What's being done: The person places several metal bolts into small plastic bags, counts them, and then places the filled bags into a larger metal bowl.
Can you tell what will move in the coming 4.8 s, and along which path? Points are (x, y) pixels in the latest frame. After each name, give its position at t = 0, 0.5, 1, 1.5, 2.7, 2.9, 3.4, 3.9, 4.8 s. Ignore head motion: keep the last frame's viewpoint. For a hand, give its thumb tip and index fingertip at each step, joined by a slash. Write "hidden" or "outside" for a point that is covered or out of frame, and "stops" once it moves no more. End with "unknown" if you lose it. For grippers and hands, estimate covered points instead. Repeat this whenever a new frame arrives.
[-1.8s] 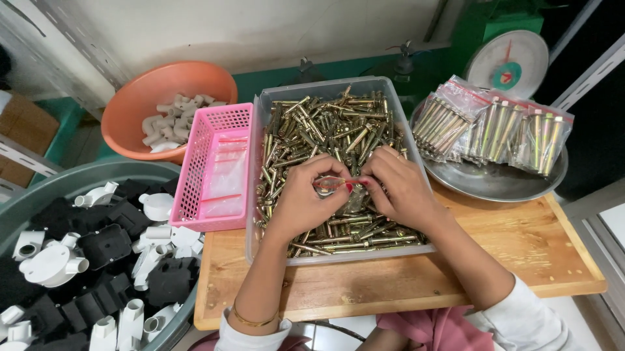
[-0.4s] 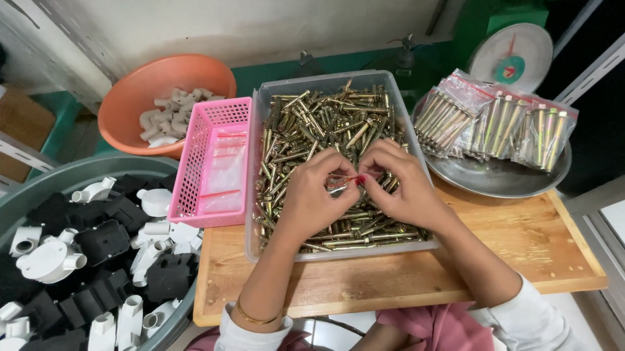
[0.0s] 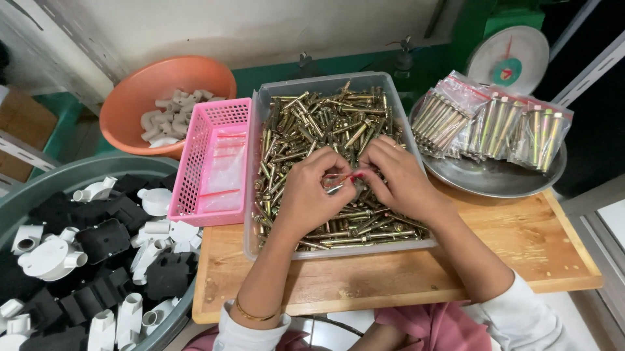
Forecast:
left hand: (349, 181)/(347, 180) (345, 185)/(343, 181) (343, 188)/(342, 181) (338, 188)/(340, 175) (343, 187)/(344, 178) (345, 187)/(343, 181) (344, 185)/(343, 183) stops
right hand: (358, 165)/(367, 170) (352, 174)/(373, 180) (352, 182)/(357, 173) (354, 176)/(354, 170) (360, 169)/(363, 175) stops

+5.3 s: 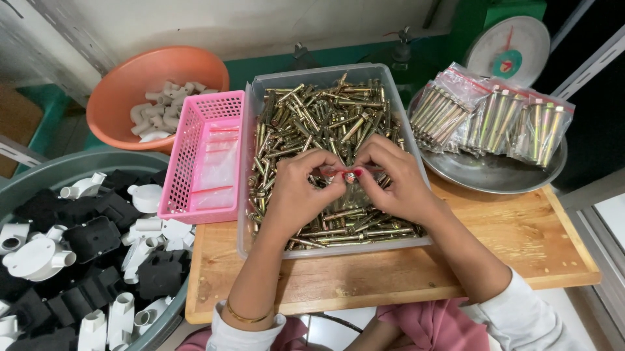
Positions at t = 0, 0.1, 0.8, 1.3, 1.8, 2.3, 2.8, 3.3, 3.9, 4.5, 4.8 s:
left hand: (341, 176)/(342, 175) (341, 175)/(342, 174) (348, 178)/(349, 178) (349, 179)/(348, 180) (350, 181)/(348, 182) (349, 187)/(346, 184) (331, 176)/(335, 174) (344, 183)/(335, 186) (348, 182)/(348, 201) (344, 178)/(347, 173) (341, 176)/(342, 173)
right hand: (355, 165)/(357, 172) (355, 164)/(357, 171) (354, 170)/(357, 173) (357, 165)/(367, 172) (360, 168)/(387, 177) (363, 167)/(370, 178) (367, 156)/(372, 171) (367, 156)/(372, 172) (360, 174)/(358, 177) (365, 161)/(364, 168) (362, 165)/(362, 171)

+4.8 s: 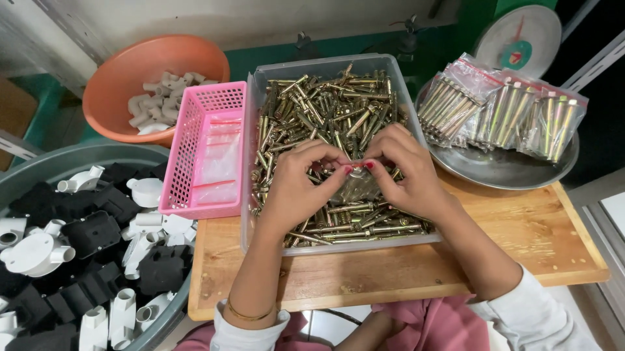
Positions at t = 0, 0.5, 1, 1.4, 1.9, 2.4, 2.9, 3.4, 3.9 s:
right hand: (367, 158)/(367, 163) (363, 162)/(363, 164) (359, 168)/(359, 167) (358, 166)/(358, 169) (358, 159)/(361, 165) (366, 154)/(356, 162) (382, 152)/(362, 155) (356, 170)/(355, 168) (357, 162)/(360, 166)

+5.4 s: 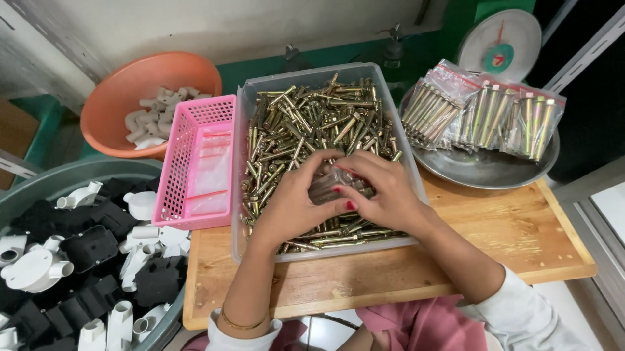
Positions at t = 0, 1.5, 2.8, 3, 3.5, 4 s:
clear zip bag of bolts: (339, 185) (361, 167) (530, 112) (520, 113) (486, 109) (496, 109)
left hand: (359, 209)/(341, 155) (353, 209)/(343, 160) (505, 134)/(511, 76) (484, 145)/(514, 82) (488, 129)/(501, 118) (478, 140)/(488, 127)
right hand: (338, 186)/(333, 168) (392, 129)/(379, 126) (537, 95)/(543, 81) (520, 94)/(528, 81) (508, 92)/(510, 78) (517, 100)/(517, 71)

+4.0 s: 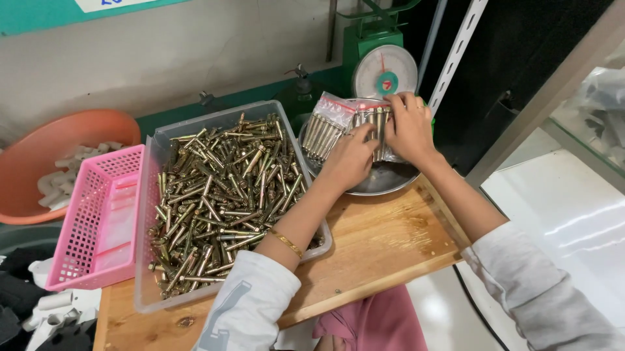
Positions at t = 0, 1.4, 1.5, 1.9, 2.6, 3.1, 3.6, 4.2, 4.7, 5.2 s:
clear zip bag of bolts: (371, 132) (374, 155) (376, 157) (376, 159) (373, 162) (373, 162) (373, 162) (373, 162) (373, 164) (363, 169)
clear zip bag of bolts: (325, 130) (335, 135) (336, 136) (338, 139) (343, 153) (344, 156) (334, 161) stops
clear zip bag of bolts: (404, 144) (415, 132) (416, 132) (416, 133) (405, 145) (405, 155) (395, 160) (392, 159) (397, 161) (385, 171)
left hand: (369, 158)/(375, 146) (344, 152)/(322, 117) (346, 154)/(320, 123) (359, 150)/(323, 125) (360, 147)/(339, 124) (363, 152)/(348, 131) (364, 146)/(355, 113) (354, 124)/(346, 89) (361, 145)/(349, 127) (302, 97)/(305, 89)
right hand: (392, 122)/(386, 99) (356, 126)/(367, 103) (360, 125)/(365, 110) (362, 125)/(365, 119) (405, 111)/(404, 111) (401, 128)/(401, 125) (391, 147)/(397, 135) (404, 123)/(434, 91) (378, 147)/(387, 121) (394, 140)/(410, 107)

